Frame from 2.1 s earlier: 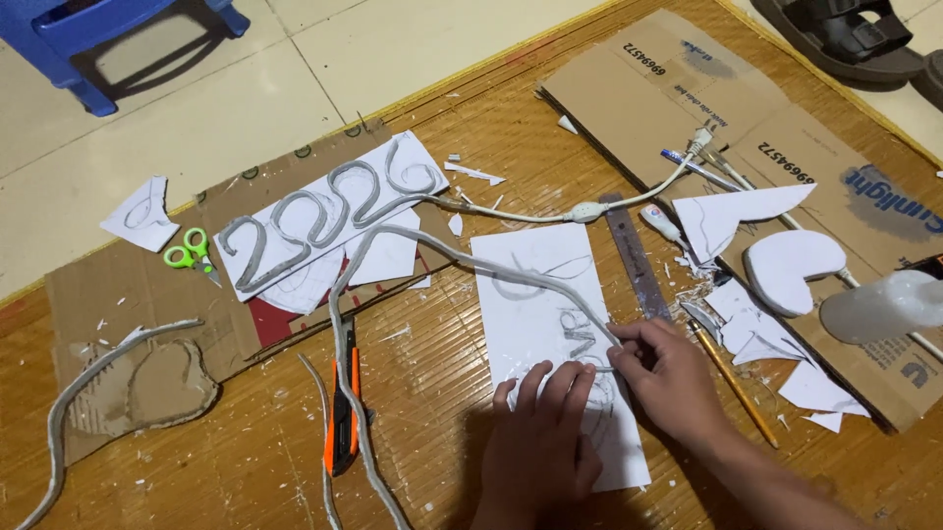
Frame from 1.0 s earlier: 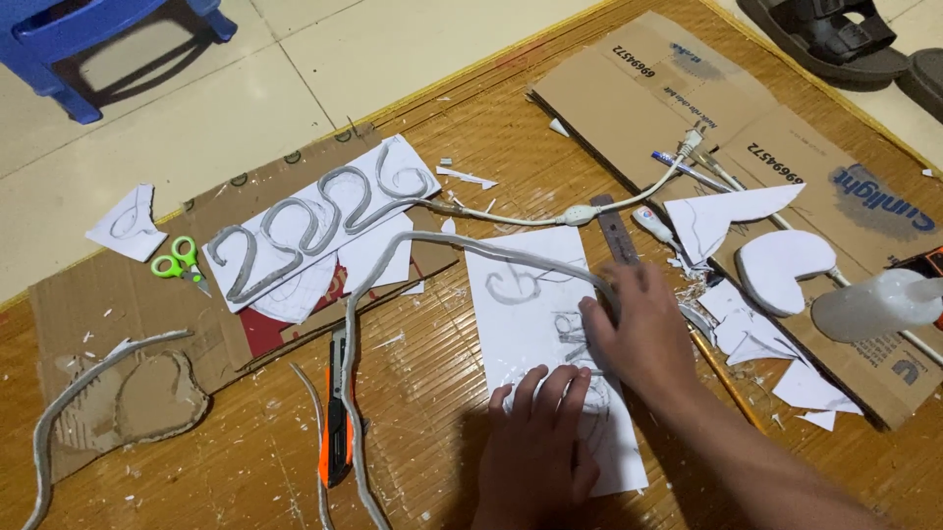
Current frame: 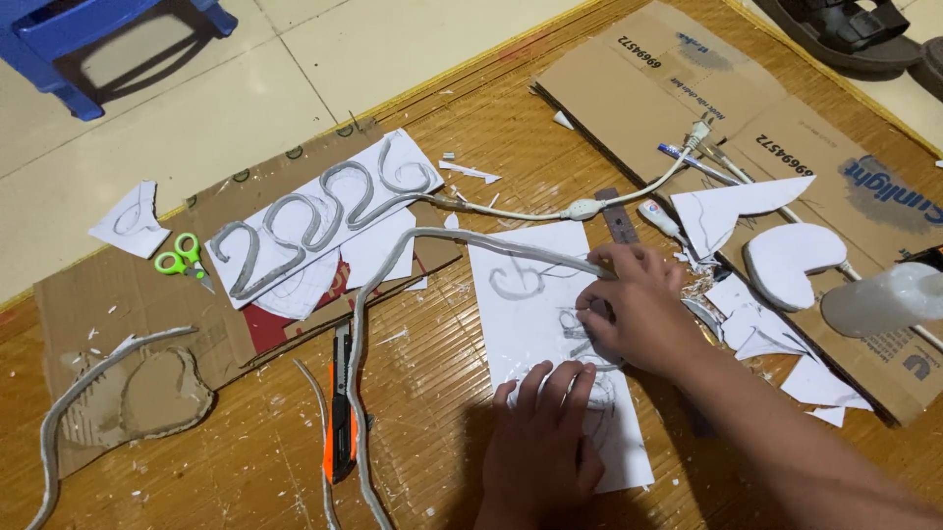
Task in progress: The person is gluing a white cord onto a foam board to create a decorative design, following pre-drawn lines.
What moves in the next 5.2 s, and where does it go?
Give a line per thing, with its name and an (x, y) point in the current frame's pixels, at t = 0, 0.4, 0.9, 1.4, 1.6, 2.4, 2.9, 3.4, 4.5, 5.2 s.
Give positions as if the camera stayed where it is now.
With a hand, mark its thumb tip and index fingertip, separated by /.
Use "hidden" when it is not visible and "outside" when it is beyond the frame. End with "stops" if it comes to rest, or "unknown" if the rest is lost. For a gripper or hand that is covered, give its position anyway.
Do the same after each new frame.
right hand: (587, 322)/(589, 316) (584, 318)/(589, 313) (584, 317)/(590, 315) (581, 321)/(587, 323) (586, 320)/(593, 323) (595, 318)/(582, 308) (584, 302)/(573, 279) (580, 293)/(574, 286) stops

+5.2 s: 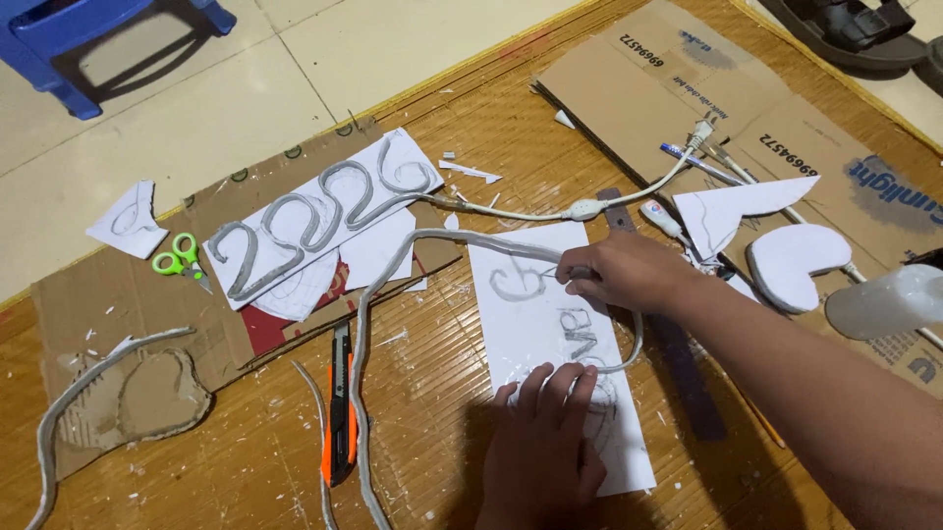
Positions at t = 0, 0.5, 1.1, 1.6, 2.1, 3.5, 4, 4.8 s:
right hand: (575, 291)/(572, 280) (579, 289)/(576, 287) (622, 221)/(612, 231) (653, 225)/(614, 246) (671, 220)/(615, 239) (672, 228)/(613, 243) (648, 209)/(586, 225) (656, 214)/(592, 230)

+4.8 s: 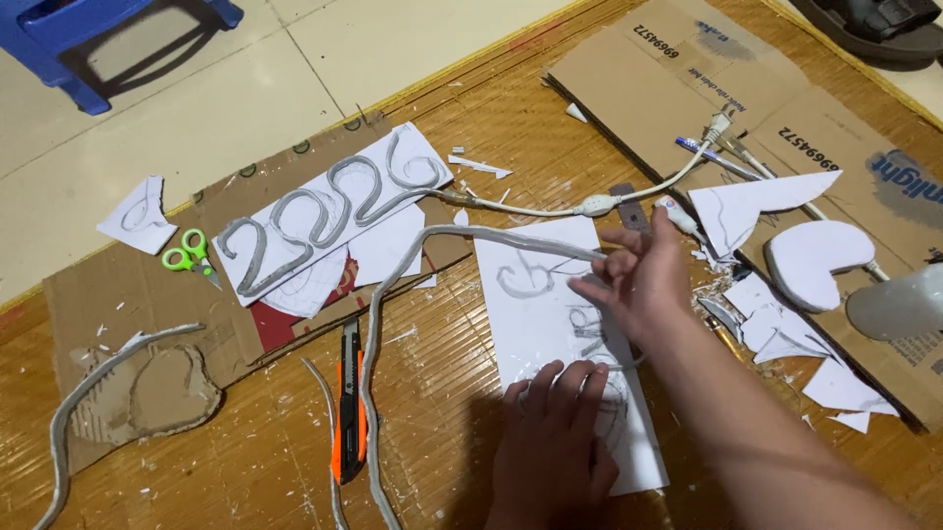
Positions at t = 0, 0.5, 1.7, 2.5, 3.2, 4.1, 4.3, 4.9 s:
long white-grey cord: (485, 233) (484, 234) (449, 263) (483, 288) (432, 359) (438, 372) stops
white foam board with sketched lettering and heart: (572, 353) (572, 353) (572, 353) (625, 374) (628, 395) (612, 395) stops
left hand: (603, 446)/(602, 369) (603, 446)/(601, 368) (602, 451)/(599, 374) (601, 431)/(577, 383) (518, 366)/(525, 332) (545, 361)/(538, 334) (532, 361)/(535, 338) (544, 367)/(545, 329)
right hand: (669, 210)/(602, 226) (672, 212)/(614, 235) (626, 336)/(622, 317) (681, 312)/(669, 292) (656, 334)/(633, 327) (619, 386)/(638, 317) (624, 361)/(640, 303) (618, 366)/(649, 301)

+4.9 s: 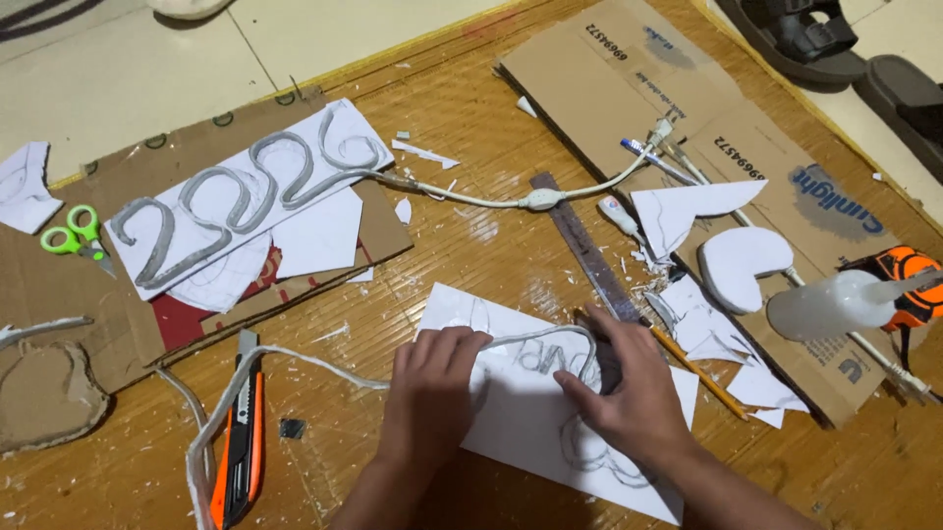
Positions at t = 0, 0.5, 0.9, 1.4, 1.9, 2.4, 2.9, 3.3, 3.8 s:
left hand: (479, 376)/(482, 337) (479, 363)/(502, 348) (490, 372)/(499, 348) (486, 360)/(497, 341) (490, 355)/(490, 347) (488, 359)/(486, 359) (492, 364)/(487, 364) (482, 370)/(475, 368) (476, 382)/(471, 356)
right hand: (555, 377)/(588, 310) (556, 376)/(573, 336) (557, 377)/(573, 343) (556, 376)/(570, 338) (557, 373)/(567, 346) (561, 373)/(565, 342) (538, 365)/(535, 355) stops

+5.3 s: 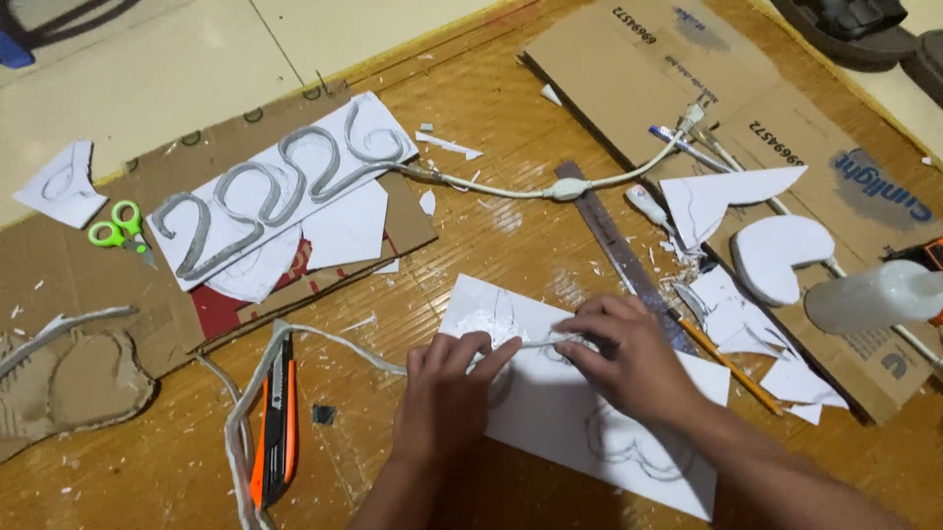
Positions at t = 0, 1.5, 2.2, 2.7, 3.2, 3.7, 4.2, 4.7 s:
left hand: (482, 378)/(513, 342) (489, 383)/(505, 351) (482, 369)/(485, 364) (481, 369)/(486, 363) (479, 367)/(483, 368) (482, 372)/(487, 368) (479, 368)/(483, 367) (499, 398)/(510, 342)
right hand: (562, 352)/(560, 339) (568, 356)/(596, 348) (571, 355)/(597, 347) (571, 355)/(596, 350) (615, 349)/(608, 321) (893, 381)/(919, 403) (579, 360)/(574, 344) (574, 358)/(571, 342)

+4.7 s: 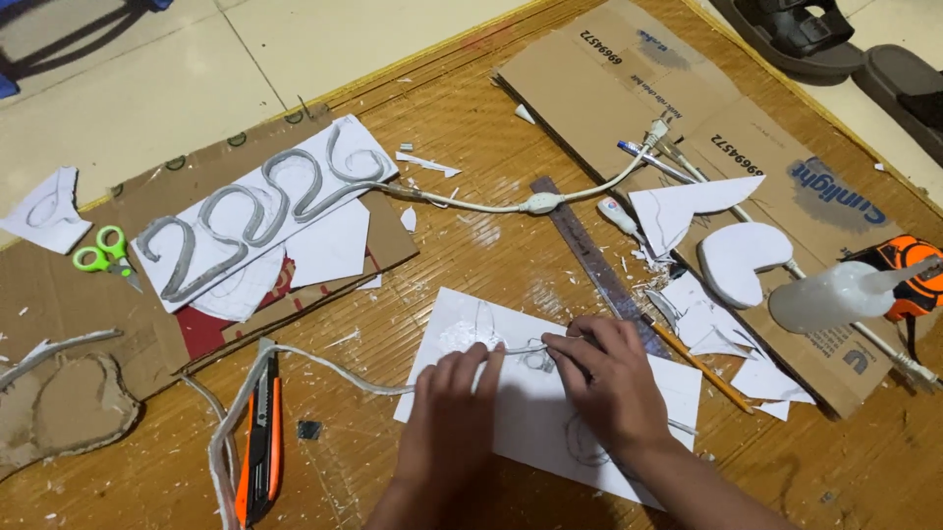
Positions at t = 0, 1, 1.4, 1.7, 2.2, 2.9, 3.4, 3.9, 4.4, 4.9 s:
translucent glue squeeze bottle: (828, 297) (828, 297) (831, 296) (823, 311) (675, 393) (662, 398) (663, 390) (646, 399) (630, 389) (627, 387)
left hand: (484, 400)/(492, 346) (538, 413)/(526, 347) (532, 413)/(523, 347) (529, 413)/(521, 348) stops
right hand: (553, 358)/(549, 342) (756, 383)/(828, 360) (789, 310)/(860, 282) (784, 335)/(824, 295) (673, 452)/(674, 368) (661, 452)/(655, 389) (661, 437)/(675, 376) (646, 442)/(658, 380) (626, 423)/(655, 380) (622, 414)/(648, 381)

